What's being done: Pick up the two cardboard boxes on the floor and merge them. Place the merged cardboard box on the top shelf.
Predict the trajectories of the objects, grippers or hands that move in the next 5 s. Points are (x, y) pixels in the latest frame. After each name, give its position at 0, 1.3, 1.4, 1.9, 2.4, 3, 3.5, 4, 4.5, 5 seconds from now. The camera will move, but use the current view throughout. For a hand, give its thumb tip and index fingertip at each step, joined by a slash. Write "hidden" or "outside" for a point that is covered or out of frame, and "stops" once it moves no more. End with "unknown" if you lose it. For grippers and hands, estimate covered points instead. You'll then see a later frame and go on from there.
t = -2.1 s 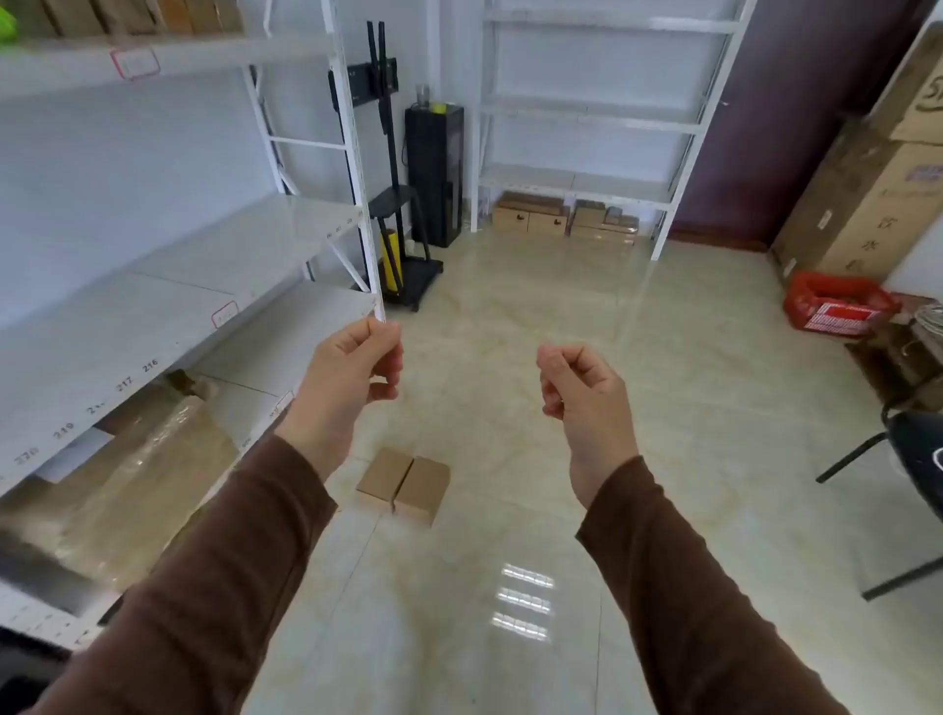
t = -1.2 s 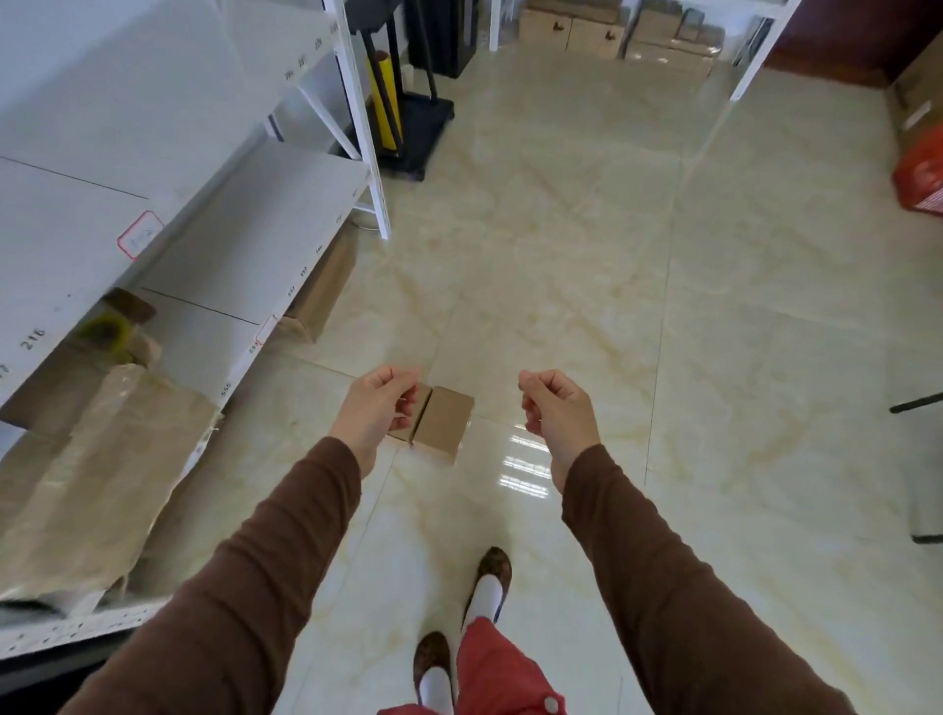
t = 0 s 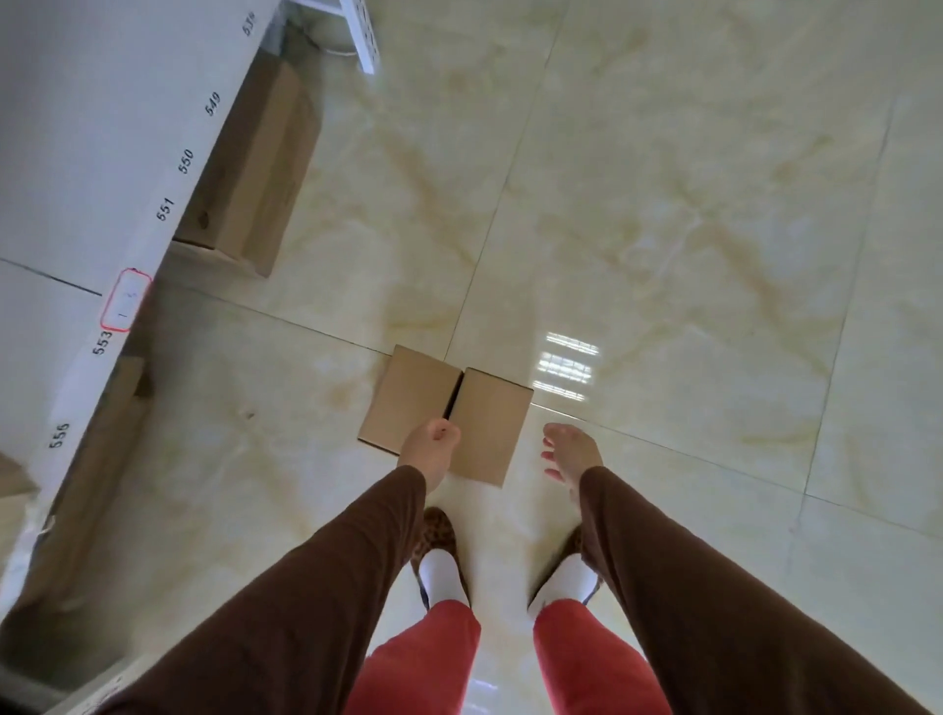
small brown cardboard box with shipping label: (489, 425) (784, 114) outside hidden hidden hidden hidden hidden hidden hidden
left hand: (453, 428)/(451, 425) (777, 74)/(722, 53) outside unknown
right hand: (547, 434)/(538, 434) outside/(899, 89) outside unknown

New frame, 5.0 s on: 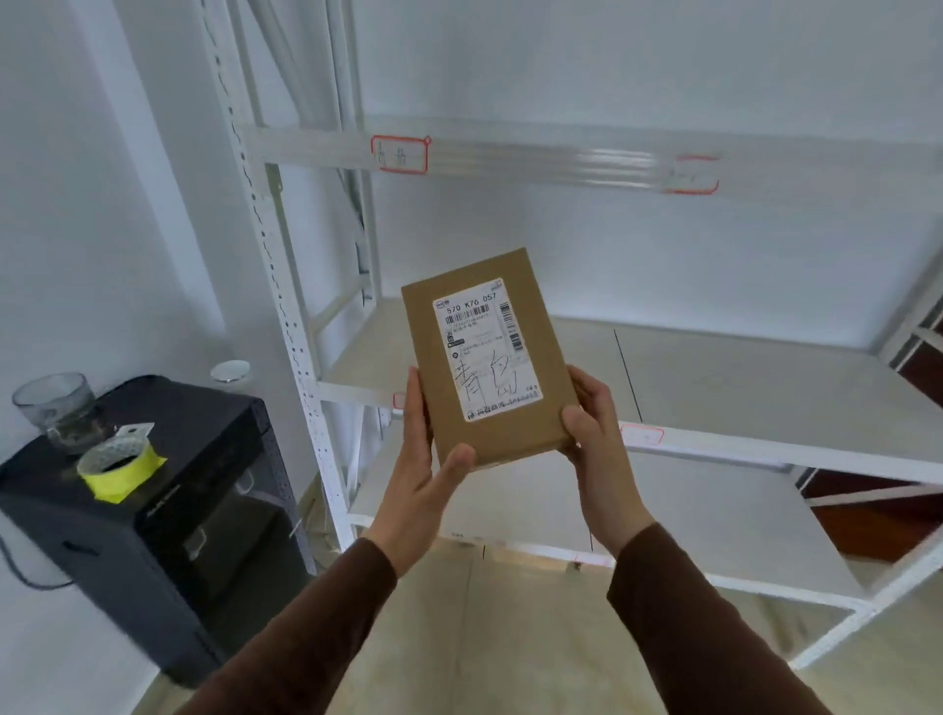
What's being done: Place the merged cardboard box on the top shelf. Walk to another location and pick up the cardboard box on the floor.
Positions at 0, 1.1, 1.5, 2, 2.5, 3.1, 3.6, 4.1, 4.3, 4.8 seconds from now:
small brown cardboard box with shipping label: (486, 358) (416, 59) (421, 86) (420, 85) (422, 81) hidden hidden hidden hidden hidden
left hand: (471, 445)/(417, 364) (389, 36)/(383, 27) (397, 62)/(395, 58) (393, 61)/(382, 46) (278, 113)/(252, 87) outside unknown
right hand: (567, 405)/(561, 371) (443, 71)/(456, 49) (454, 83)/(462, 77) (457, 80)/(478, 59) (319, 117)/(313, 96) outside unknown

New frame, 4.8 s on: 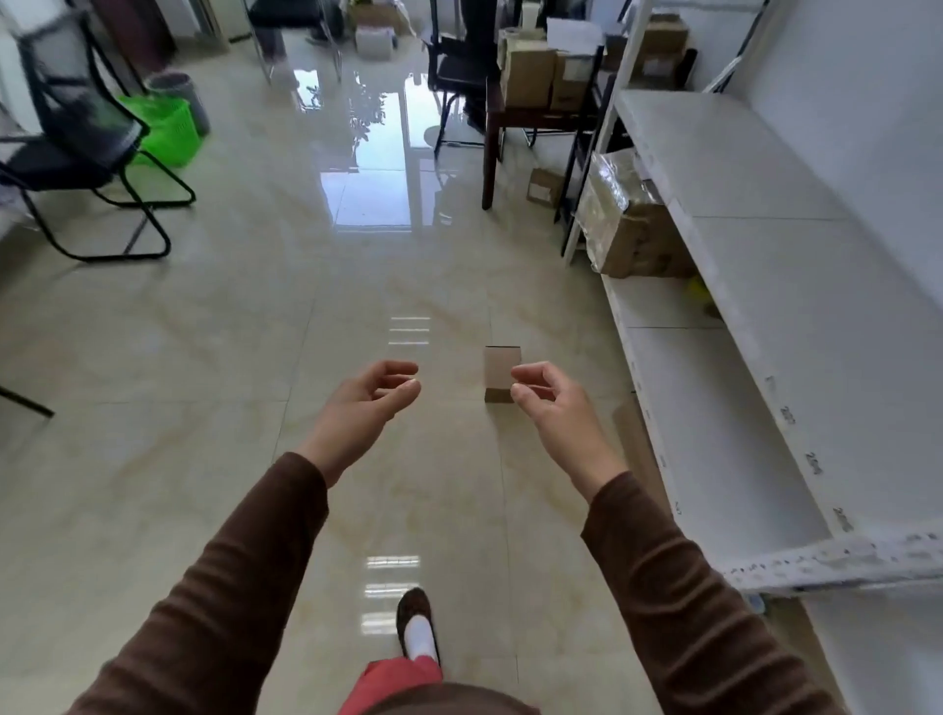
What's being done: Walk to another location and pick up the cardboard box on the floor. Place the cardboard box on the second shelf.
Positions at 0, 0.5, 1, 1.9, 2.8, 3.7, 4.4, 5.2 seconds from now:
small brown cardboard box with shipping label: (502, 373) (502, 373) (502, 373) (502, 373) (502, 373) (502, 375) (502, 336) (413, 24)
left hand: (416, 382)/(421, 372) (422, 220)/(427, 218) (433, 117)/(438, 122) (557, 131)/(563, 141) (540, 232)/(545, 243) (515, 351)/(526, 363) (509, 302)/(518, 310) outside
right hand: (515, 386)/(510, 375) (486, 238)/(482, 233) (483, 147)/(482, 151) (561, 168)/(566, 172) (513, 252)/(513, 268) (490, 349)/(485, 365) (485, 304)/(483, 320) outside/(368, 5)

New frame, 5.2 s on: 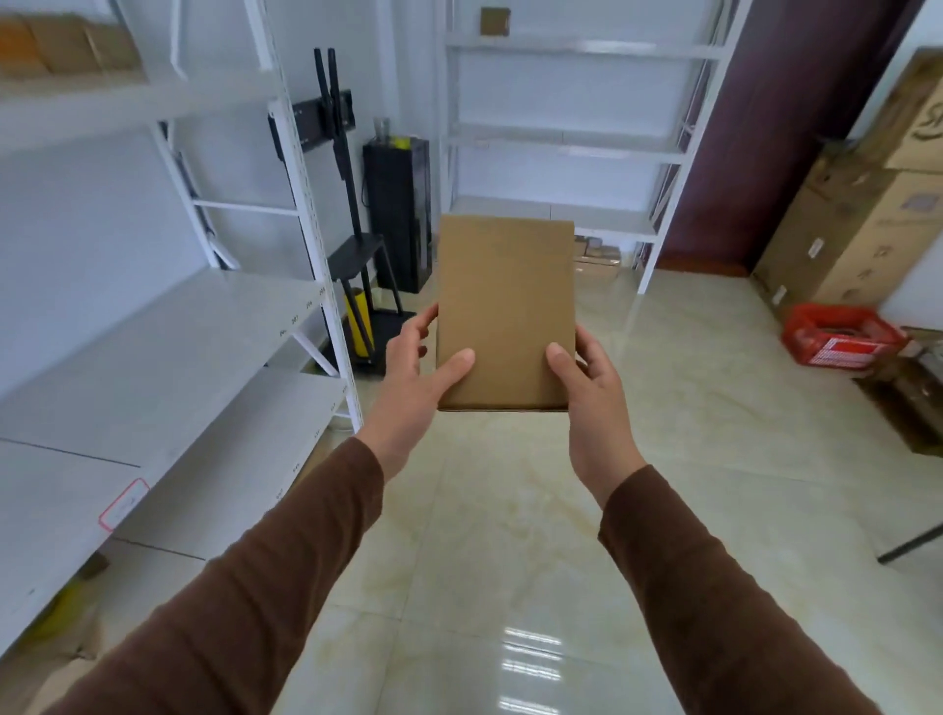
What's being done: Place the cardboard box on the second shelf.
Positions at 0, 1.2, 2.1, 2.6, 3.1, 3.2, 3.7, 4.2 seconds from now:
small brown cardboard box with shipping label: (505, 313) (520, 194) (509, 136) (525, 117) (517, 115) (512, 115) (499, 109) (493, 112)
left hand: (473, 351)/(441, 304) (503, 197)/(489, 176) (500, 129)/(496, 131) (523, 129)/(515, 107) (509, 110)/(503, 118) (504, 111)/(501, 118) (492, 106)/(491, 110) (486, 111)/(483, 116)
right hand: (549, 349)/(559, 321) (544, 198)/(550, 193) (519, 130)/(527, 129) (543, 114)/(543, 127) (529, 113)/(531, 121) (524, 114)/(525, 120) (512, 109)/(509, 114) (503, 114)/(502, 116)

